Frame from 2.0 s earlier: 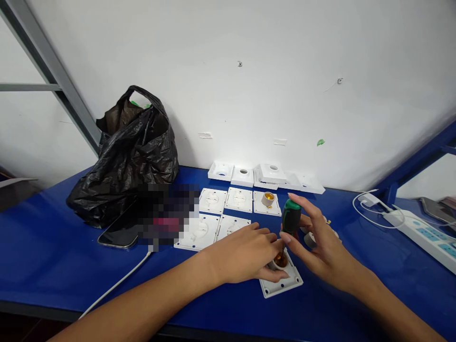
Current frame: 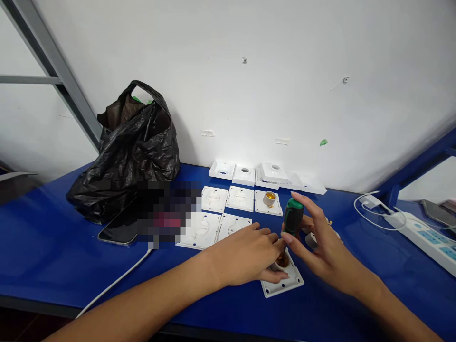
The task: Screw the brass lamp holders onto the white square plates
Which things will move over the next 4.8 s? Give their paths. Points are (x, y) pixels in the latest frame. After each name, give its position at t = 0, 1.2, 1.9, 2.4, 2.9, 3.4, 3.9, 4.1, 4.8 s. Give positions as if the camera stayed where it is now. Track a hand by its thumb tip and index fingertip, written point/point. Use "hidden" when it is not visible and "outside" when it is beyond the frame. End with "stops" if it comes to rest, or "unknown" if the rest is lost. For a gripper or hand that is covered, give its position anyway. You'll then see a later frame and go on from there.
green and black screwdriver: (292, 219) (291, 220) (292, 219) (292, 220) (302, 225) (302, 225) (310, 226) (314, 227) (315, 226)
right hand: (287, 234)/(288, 193) (287, 235)/(290, 193) (287, 236)/(289, 193) (286, 236)/(288, 193) (292, 239)/(305, 206) (296, 237)/(307, 205) (299, 233)/(316, 209) (298, 232)/(320, 209) (304, 230)/(322, 214)

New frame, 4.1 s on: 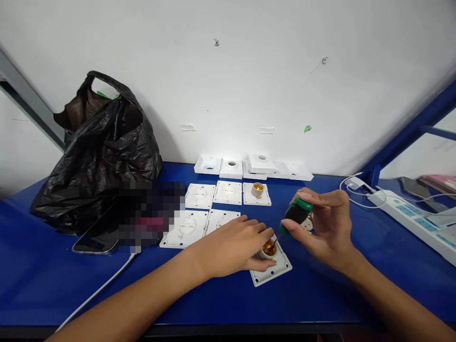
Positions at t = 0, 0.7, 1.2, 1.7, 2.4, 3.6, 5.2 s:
left hand: (275, 268)/(263, 249) (276, 269)/(262, 251) (277, 271)/(260, 251) (276, 269)/(263, 251) (276, 270)/(264, 251) (269, 269)/(265, 260) (268, 266)/(266, 257)
right hand: (281, 221)/(299, 197) (285, 219)/(298, 202) (305, 226)/(299, 203) unknown

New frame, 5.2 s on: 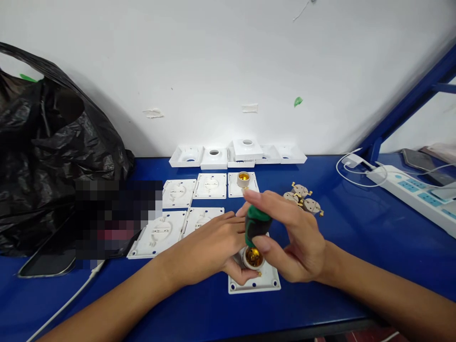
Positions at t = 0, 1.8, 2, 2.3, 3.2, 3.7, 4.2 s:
green and black screwdriver: (256, 225) (256, 233) (269, 229) (268, 218) (275, 231) (287, 228) (299, 207)
white square plate: (254, 271) (259, 271) (258, 272) (257, 270) (256, 277) (261, 281) (258, 267)
brass lamp holder: (253, 257) (253, 259) (254, 259) (255, 258) (255, 262) (260, 267) (260, 256)
left hand: (254, 268)/(252, 257) (252, 265)/(246, 260) (253, 266)/(246, 259) (253, 269)/(245, 258) (250, 276)/(247, 264) (248, 281)/(253, 265) (257, 269)/(253, 251)
right hand: (258, 241)/(237, 203) (252, 255)/(237, 222) (249, 243)/(248, 216) (246, 228)/(249, 203) (267, 251)/(273, 204) (268, 239)/(295, 199) (283, 214)/(308, 173)

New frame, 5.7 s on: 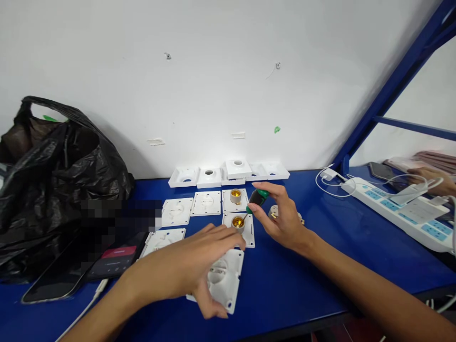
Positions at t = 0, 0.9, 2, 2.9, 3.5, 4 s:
green and black screwdriver: (256, 200) (283, 187) (278, 187) (298, 171) (301, 169) (297, 174)
white square plate: (219, 279) (245, 281) (252, 257) (250, 253) stops
brass lamp holder: hidden (280, 227) (280, 227) (282, 221) (278, 216) (251, 215)
left hand: (223, 314)/(243, 258) (260, 267)/(257, 247) (266, 271)/(260, 238) (275, 233)/(296, 230) (280, 226)/(288, 231) (257, 218)/(253, 210)
right hand: (251, 206)/(253, 186) (276, 189)/(294, 173) (270, 183)/(277, 173) (296, 163)/(305, 157) (301, 162)/(311, 155) (295, 167)/(303, 160)

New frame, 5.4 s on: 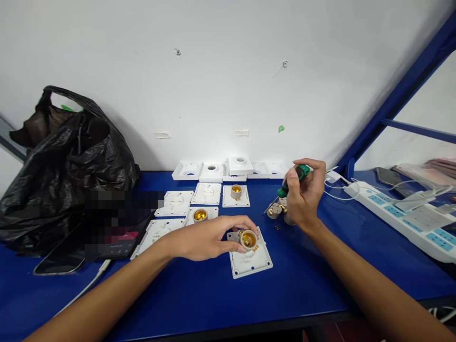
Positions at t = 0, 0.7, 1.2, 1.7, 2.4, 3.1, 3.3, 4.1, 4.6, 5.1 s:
green and black screwdriver: (289, 182) (284, 185) (284, 185) (283, 186) (281, 187) (281, 188) (280, 188) (278, 195) (273, 194) (281, 191)
white square plate: (250, 255) (250, 255) (253, 255) (250, 245) (245, 242) stops
left hand: (247, 252)/(260, 238) (262, 260)/(251, 236) (249, 265)/(256, 245) (262, 257)/(252, 234) (251, 245)/(245, 239) (257, 242)/(241, 235) (256, 249)/(242, 237) (257, 233)/(252, 222) (251, 243)/(251, 232) (251, 244)/(251, 235)
right hand: (289, 172)/(294, 166) (283, 174)/(287, 168) (281, 175)/(285, 169) (280, 176)/(284, 170) (277, 177)/(281, 171) (277, 177)/(281, 172) (277, 177)/(281, 172) (273, 182)/(275, 177) (263, 187)/(266, 182) (268, 183)/(269, 182)

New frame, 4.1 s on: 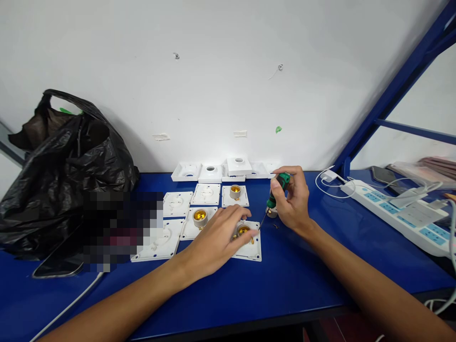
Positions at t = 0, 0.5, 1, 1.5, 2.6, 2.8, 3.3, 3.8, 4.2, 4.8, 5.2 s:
green and black screwdriver: (276, 194) (271, 192) (279, 190) (277, 189) (278, 198) (275, 201) (271, 209) (269, 213) stops
white square plate: (244, 242) (244, 242) (244, 242) (244, 242) (255, 260) stops
brass lamp holder: (243, 234) (244, 235) (244, 235) (242, 236) (255, 251) stops
left hand: (256, 232)/(251, 220) (251, 242)/(251, 231) (251, 243)/(251, 234) (249, 244)/(250, 233) (263, 268)/(254, 250) (264, 268)/(256, 250) (263, 269)/(257, 249) stops
right hand: (271, 181)/(273, 176) (262, 186)/(264, 181) (266, 183)/(267, 181) (266, 182)/(268, 180) (275, 180)/(279, 179) (269, 187)/(273, 184) (264, 197)/(267, 193) (261, 203)/(261, 199) (260, 204)/(261, 198) (259, 205)/(260, 199) (256, 206)/(257, 200)

